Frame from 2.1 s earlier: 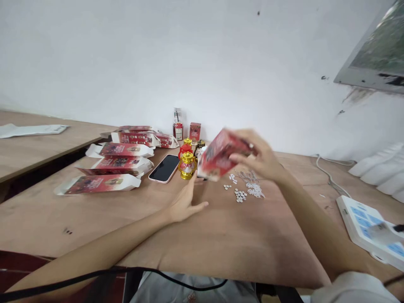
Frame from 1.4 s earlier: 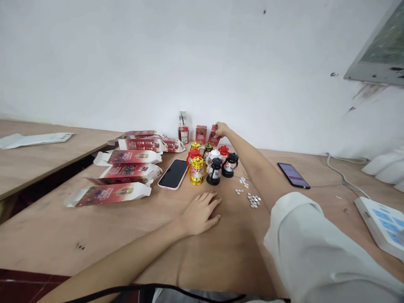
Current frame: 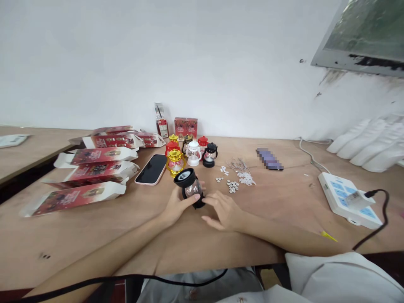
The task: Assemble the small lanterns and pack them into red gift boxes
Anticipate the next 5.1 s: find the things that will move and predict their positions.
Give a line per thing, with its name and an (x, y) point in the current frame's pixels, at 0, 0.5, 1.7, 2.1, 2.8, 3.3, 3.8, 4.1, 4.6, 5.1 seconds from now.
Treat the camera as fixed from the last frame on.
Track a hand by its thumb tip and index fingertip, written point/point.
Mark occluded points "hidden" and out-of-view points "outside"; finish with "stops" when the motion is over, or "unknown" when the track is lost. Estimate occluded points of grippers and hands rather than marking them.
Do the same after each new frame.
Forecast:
small black lantern: (191, 188) (186, 186) (195, 181) (195, 184) (197, 188) (199, 191) (205, 194) (205, 193) (199, 186) (199, 187)
left hand: (201, 194)/(199, 180) (191, 189)/(188, 170) (194, 185)/(197, 168) (191, 189)/(198, 171) (191, 193)/(201, 174) (194, 195)/(206, 176) (206, 199)/(211, 182) (205, 199)/(211, 182) (196, 195)/(201, 179) (203, 193)/(202, 180)
right hand: (205, 213)/(202, 200) (224, 206)/(231, 180) (217, 188)/(217, 171) (219, 188)/(215, 178) (218, 185)/(215, 182) (222, 182)/(216, 181) (218, 192)/(212, 195) (219, 192)/(210, 195) (217, 184)/(214, 185) (215, 186)/(215, 187)

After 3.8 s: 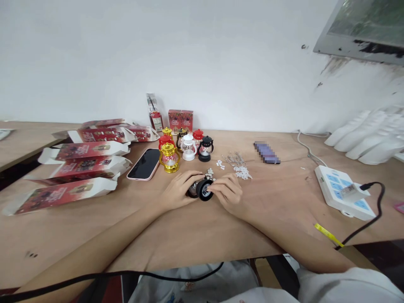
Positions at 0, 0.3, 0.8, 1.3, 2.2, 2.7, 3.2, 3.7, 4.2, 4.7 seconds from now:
small black lantern: (199, 189) (199, 189) (193, 181) (194, 182) (197, 184) (193, 178) (195, 178) (197, 181) (197, 182) (198, 187)
left hand: (201, 194)/(206, 177) (199, 194)/(205, 177) (191, 190)/(195, 174) (198, 188)/(197, 175) (198, 190)/(198, 173) (194, 184)/(193, 170) (194, 185)/(195, 171) (195, 187)/(197, 172) (195, 187)/(197, 172) (196, 189)/(200, 176)
right hand: (212, 188)/(206, 190) (213, 187)/(205, 190) (212, 179)/(210, 180) (210, 181)/(210, 182) (217, 182)/(210, 181) (211, 182)/(211, 181) (213, 181)/(212, 181) (212, 182)/(210, 181) (212, 181)/(213, 182) (209, 186)/(209, 187)

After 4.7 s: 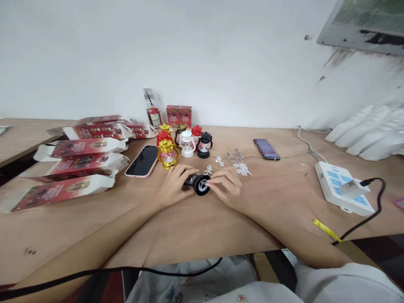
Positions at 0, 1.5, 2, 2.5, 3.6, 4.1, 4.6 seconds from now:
small black lantern: (197, 183) (200, 188) (190, 173) (192, 175) (198, 183) stops
left hand: (195, 186)/(199, 173) (198, 189)/(200, 176) (194, 180)/(188, 167) (194, 183)/(191, 169) (197, 189)/(199, 173) stops
right hand: (208, 183)/(207, 184) (214, 181)/(211, 181) (243, 177)/(235, 174) (231, 175)/(223, 177) (209, 191)/(203, 198) (204, 191)/(208, 177) (204, 197)/(205, 187)

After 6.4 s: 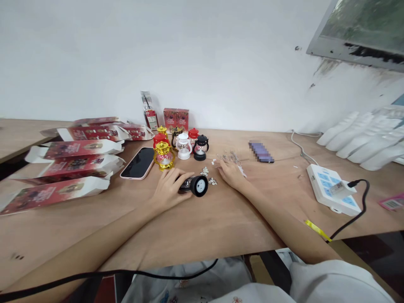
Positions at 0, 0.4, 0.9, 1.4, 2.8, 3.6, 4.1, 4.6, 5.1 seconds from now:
right hand: (220, 166)/(214, 161) (222, 168)/(215, 162) (222, 167)/(215, 163) (215, 176)/(210, 175) (207, 191)/(208, 191) (209, 185)/(205, 185) (207, 181)/(208, 178) (207, 184)/(204, 186) (207, 184)/(204, 184)

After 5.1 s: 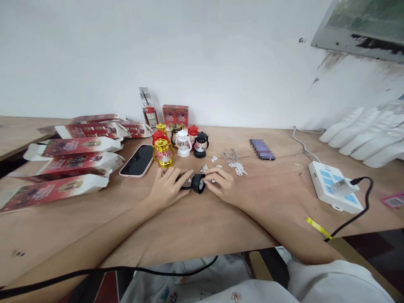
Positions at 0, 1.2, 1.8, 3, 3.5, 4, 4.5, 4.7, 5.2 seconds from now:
small black lantern: (194, 183) (184, 175) (181, 174) (185, 171) (186, 171) (186, 172) (188, 175) (189, 177) (192, 177)
thin wire lantern handle: hidden hidden (249, 148) (210, 169) (211, 170) (213, 170) (212, 172) stops
left hand: (190, 184)/(193, 172) (186, 181)/(182, 164) (186, 180)/(177, 159) (187, 171)/(181, 165) (186, 171)/(182, 166) (186, 173)/(182, 166) (188, 178)/(180, 169) (191, 181)/(181, 170) (193, 185)/(182, 173)
right hand: (207, 182)/(204, 182) (235, 161)/(233, 161) (250, 147)/(249, 149) (212, 166)/(213, 174) (215, 165)/(215, 173) (217, 163)/(217, 171) (215, 164)/(215, 173) (213, 166)/(214, 176) (214, 162)/(217, 168)

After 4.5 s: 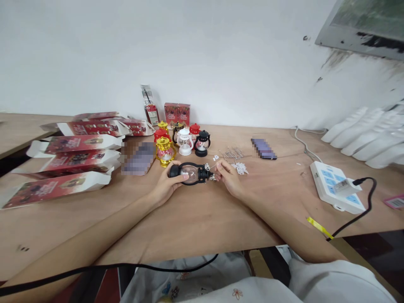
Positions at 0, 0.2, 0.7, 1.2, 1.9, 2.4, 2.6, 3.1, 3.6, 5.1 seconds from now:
small black lantern: (189, 173) (191, 175) (193, 176) (196, 177) (196, 179) (193, 183) stops
unfolded red gift box: (54, 187) (54, 187) (54, 187) (54, 187) (54, 187) (70, 170) (127, 108) (187, 63) (154, 44) (150, 29)
left hand: (190, 176)/(181, 167) (193, 180)/(182, 168) (194, 183)/(183, 172) (198, 187)/(193, 177) (130, 191)/(134, 169) (103, 182)/(95, 152) (148, 134)/(133, 95) (203, 119)/(196, 94) (179, 99)/(154, 43) (171, 94)/(177, 65)
right hand: (217, 163)/(216, 172) (214, 165)/(216, 175) (216, 161)/(219, 167) (214, 177)/(208, 179) (203, 199)/(193, 193) (203, 190)/(191, 190) (183, 122)/(180, 88) (200, 92)/(203, 63) (196, 104)/(166, 66) (197, 91)/(193, 75)

